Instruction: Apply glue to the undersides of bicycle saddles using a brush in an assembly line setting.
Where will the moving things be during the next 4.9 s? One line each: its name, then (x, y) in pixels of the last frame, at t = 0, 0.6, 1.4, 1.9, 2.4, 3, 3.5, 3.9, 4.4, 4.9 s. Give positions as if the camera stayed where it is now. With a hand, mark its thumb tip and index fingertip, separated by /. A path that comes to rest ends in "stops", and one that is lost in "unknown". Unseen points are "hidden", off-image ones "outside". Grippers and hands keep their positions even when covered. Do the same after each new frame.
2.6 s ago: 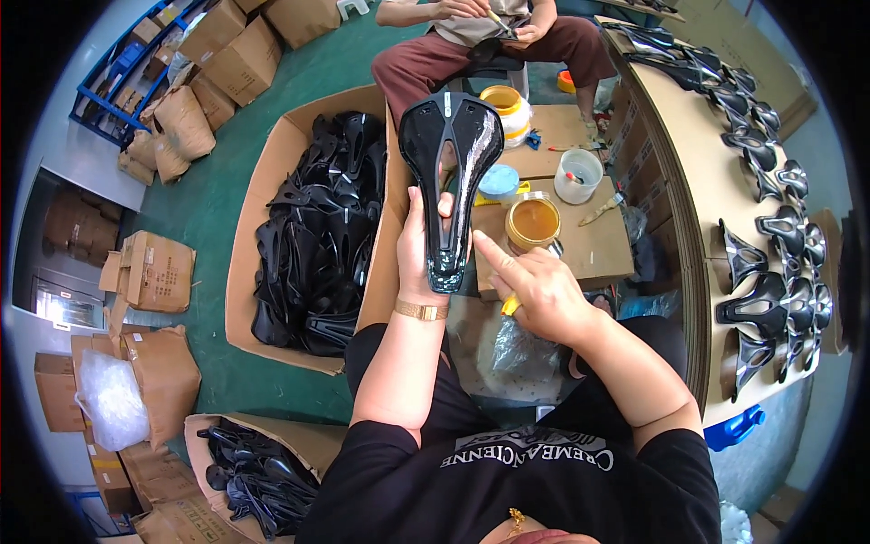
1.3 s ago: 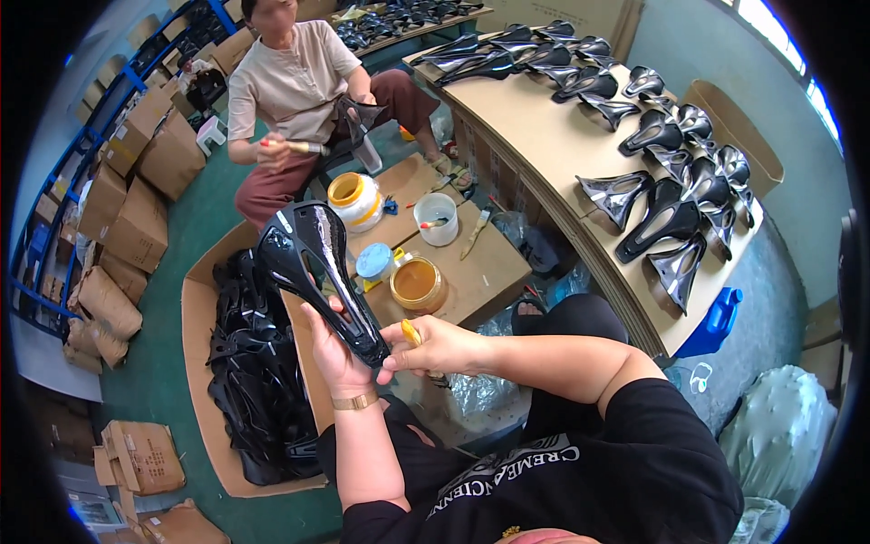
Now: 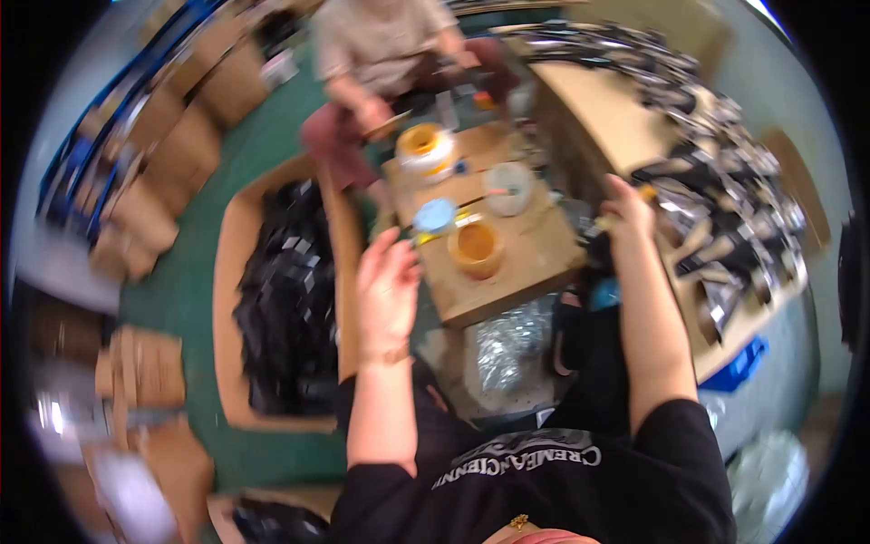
black bicycle saddle shell: hidden hidden hidden (292, 245) (399, 221) (448, 231) (347, 232) (362, 236) (362, 235) (357, 229)
yellow-handled glue brush: (628, 204) (597, 178) (559, 181) (499, 265) (550, 245) (588, 191) (524, 197) (495, 236) (518, 202) (518, 201)
left hand: (393, 252)/(393, 233) (251, 314)/(246, 303) (292, 390)/(294, 384) (393, 278)/(391, 266) (368, 240)/(398, 224) (368, 230)/(405, 221) (326, 253)/(348, 228) (331, 251)/(353, 228) (326, 247)/(355, 227) (321, 247)/(346, 223)
right hand: (611, 179)/(608, 181) (601, 134)/(602, 163) (555, 148)/(556, 172) (474, 256)/(465, 245) (526, 229)/(530, 248) (575, 170)/(568, 182) (528, 181)/(521, 188) (492, 240)/(493, 233) (528, 196)/(527, 193) (536, 188)/(531, 196)

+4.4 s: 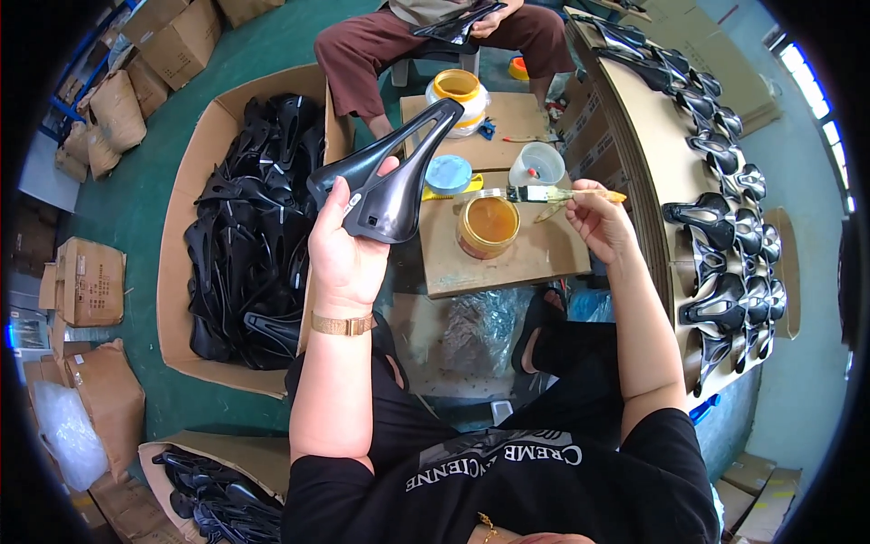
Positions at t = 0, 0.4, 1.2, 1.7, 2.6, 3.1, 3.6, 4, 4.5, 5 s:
black bicycle saddle shell: (385, 174) (380, 165) (465, 188) (444, 187) (455, 189) (466, 201) (472, 213) (489, 225) (492, 233) (496, 250)
yellow-handled glue brush: (564, 194) (561, 191) (558, 215) (524, 249) (542, 244) (551, 236) (544, 237) (541, 243) (574, 228) (541, 247)
left hand: (336, 178)/(377, 161) (327, 177)/(366, 153) (392, 191)/(445, 175) (387, 193)/(448, 175) (398, 202)/(447, 173) (384, 188)/(443, 167) (373, 187)/(466, 174) (393, 189)/(479, 184) (402, 185)/(484, 182) (429, 199)/(496, 202)
right hand: (577, 193)/(576, 188) (585, 186)/(575, 192) (566, 223)/(562, 210) (535, 255)/(536, 232) (535, 257)/(539, 230) (551, 252)/(545, 227) (551, 245)/(548, 222) (548, 253)/(542, 227) (580, 247)/(580, 219) (547, 252)/(550, 227)

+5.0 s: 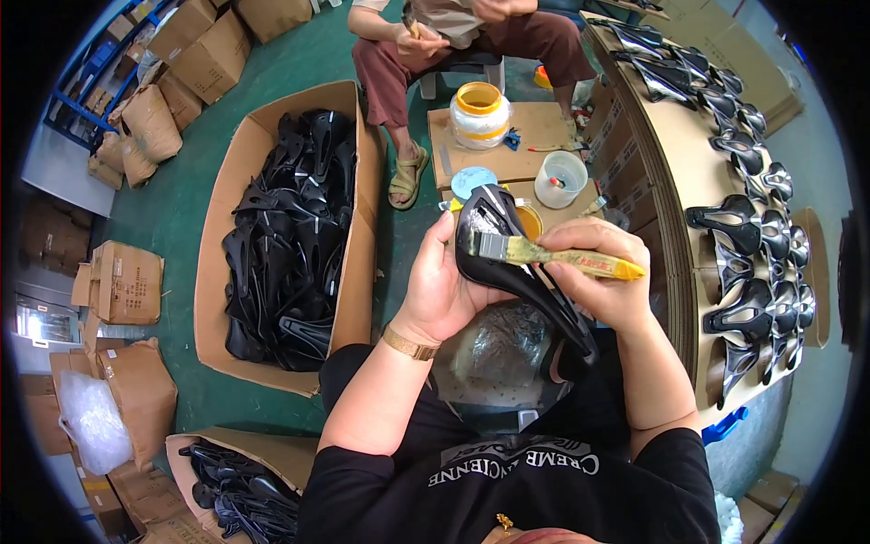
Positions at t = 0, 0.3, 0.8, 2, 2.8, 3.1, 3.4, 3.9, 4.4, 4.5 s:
black bicycle saddle shell: (511, 258) (508, 266) (510, 269) (505, 274) (503, 273) (507, 277) (493, 266) stops
yellow-handled glue brush: (551, 254) (553, 250) (563, 250) (582, 263) (576, 239) (567, 254) (580, 277) (579, 264) (580, 250) (585, 239)
left hand: (446, 210)/(511, 211) (452, 213)/(516, 216) (428, 207)/(522, 227) (423, 206)/(519, 229) (428, 206)/(521, 231) (440, 207)/(526, 235) (426, 199)/(507, 217) (429, 201)/(501, 212) stops
right hand: (557, 259)/(559, 235) (557, 259)/(557, 236) (563, 262)/(560, 232) (581, 276)/(575, 250) (580, 245)/(576, 220) (569, 261)/(564, 242) (569, 288)/(565, 271) (571, 265)/(571, 245) (584, 238)/(584, 223) (585, 241)/(582, 221)

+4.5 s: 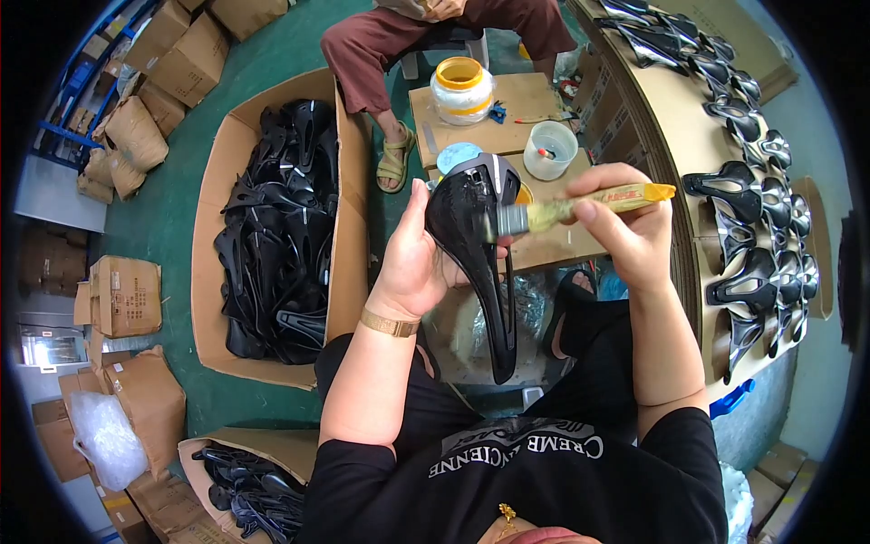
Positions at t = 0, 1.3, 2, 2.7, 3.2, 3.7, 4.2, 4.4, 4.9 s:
black bicycle saddle shell: (481, 242) (351, 184) (357, 173) (359, 159) (485, 194) (480, 186) (462, 186) (457, 185) (469, 192)
yellow-handled glue brush: (574, 209) (551, 181) (566, 179) (579, 153) (540, 189) (532, 212) (536, 216) (560, 198) (548, 221)
left hand: (413, 182)/(488, 187) (267, 225)/(330, 154) (298, 196)/(345, 164) (341, 187)/(365, 154) (482, 242)/(491, 205) (475, 246)/(484, 215) (469, 250)/(474, 210) (464, 250)/(472, 203) (471, 257)/(475, 219)
right hand: (574, 212)/(570, 191) (550, 184)/(550, 174) (582, 173)/(578, 168) (611, 158)/(612, 147) (553, 195)/(550, 183) (553, 210)/(550, 195) (554, 233)/(536, 228) (577, 217)/(559, 209) (561, 237)/(546, 232)

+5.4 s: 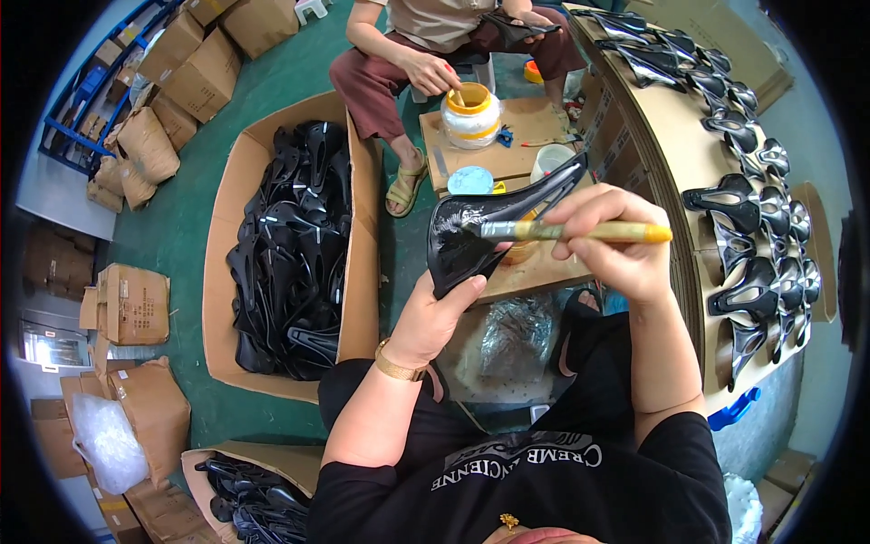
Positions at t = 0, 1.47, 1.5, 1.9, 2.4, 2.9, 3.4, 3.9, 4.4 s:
black bicycle saddle shell: (492, 224) (491, 277) (491, 279) (490, 286) (488, 292) (484, 291) (485, 288) (480, 277) (427, 230)
yellow-handled glue brush: (568, 233) (543, 234) (542, 236) (539, 248) (549, 239) (559, 244) (560, 236) (577, 217) (587, 176)
left hand: (481, 279)/(490, 251) (416, 237)/(478, 227) (416, 238)/(478, 228) (424, 237)/(481, 234) (439, 244)/(492, 250) (434, 241)/(489, 245) (424, 235)/(481, 234) (410, 232)/(467, 227) (407, 235)/(430, 210)
right hand: (573, 252)/(569, 237) (547, 242)/(540, 218) (545, 245)/(539, 221) (545, 260)/(537, 240) (549, 248)/(542, 228) (560, 255)/(552, 238) (565, 245)/(563, 229) (581, 213)/(579, 196) (609, 174)/(600, 158)

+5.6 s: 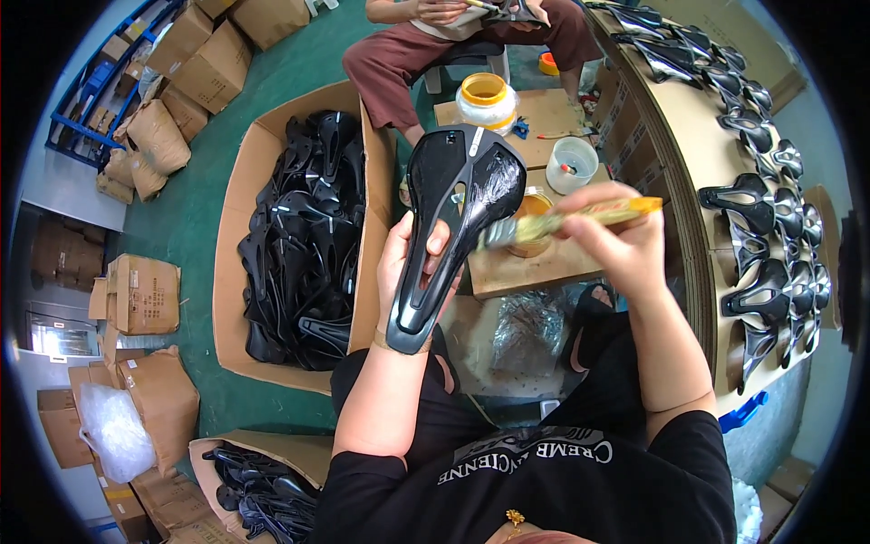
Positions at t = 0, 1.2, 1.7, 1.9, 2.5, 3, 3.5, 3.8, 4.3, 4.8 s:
black bicycle saddle shell: (453, 215) (454, 214) (420, 198) (420, 197) (421, 181) (422, 175) (441, 170) (435, 169) (431, 171) (453, 167)
yellow-handled glue brush: (568, 220) (608, 172) (554, 204) (550, 214) (603, 181) (609, 172) (564, 264) (564, 259) (565, 248) (576, 210)
left hand: (415, 213)/(426, 244) (410, 218)/(446, 207) (385, 202)/(422, 222) (385, 202)/(425, 220) (390, 185)/(429, 198) (401, 183)/(426, 169) (410, 181)/(456, 197) (403, 181)/(454, 198) (398, 182)/(446, 194) (410, 182)/(457, 203)
right hand: (563, 229)/(563, 210) (613, 181)/(618, 163) (551, 208)/(553, 200) (550, 216)/(551, 207) (616, 177)/(614, 176) (635, 175)/(633, 163) (566, 277)/(564, 255) (563, 271)/(564, 248) (567, 256)/(568, 235) (578, 219)/(578, 198)

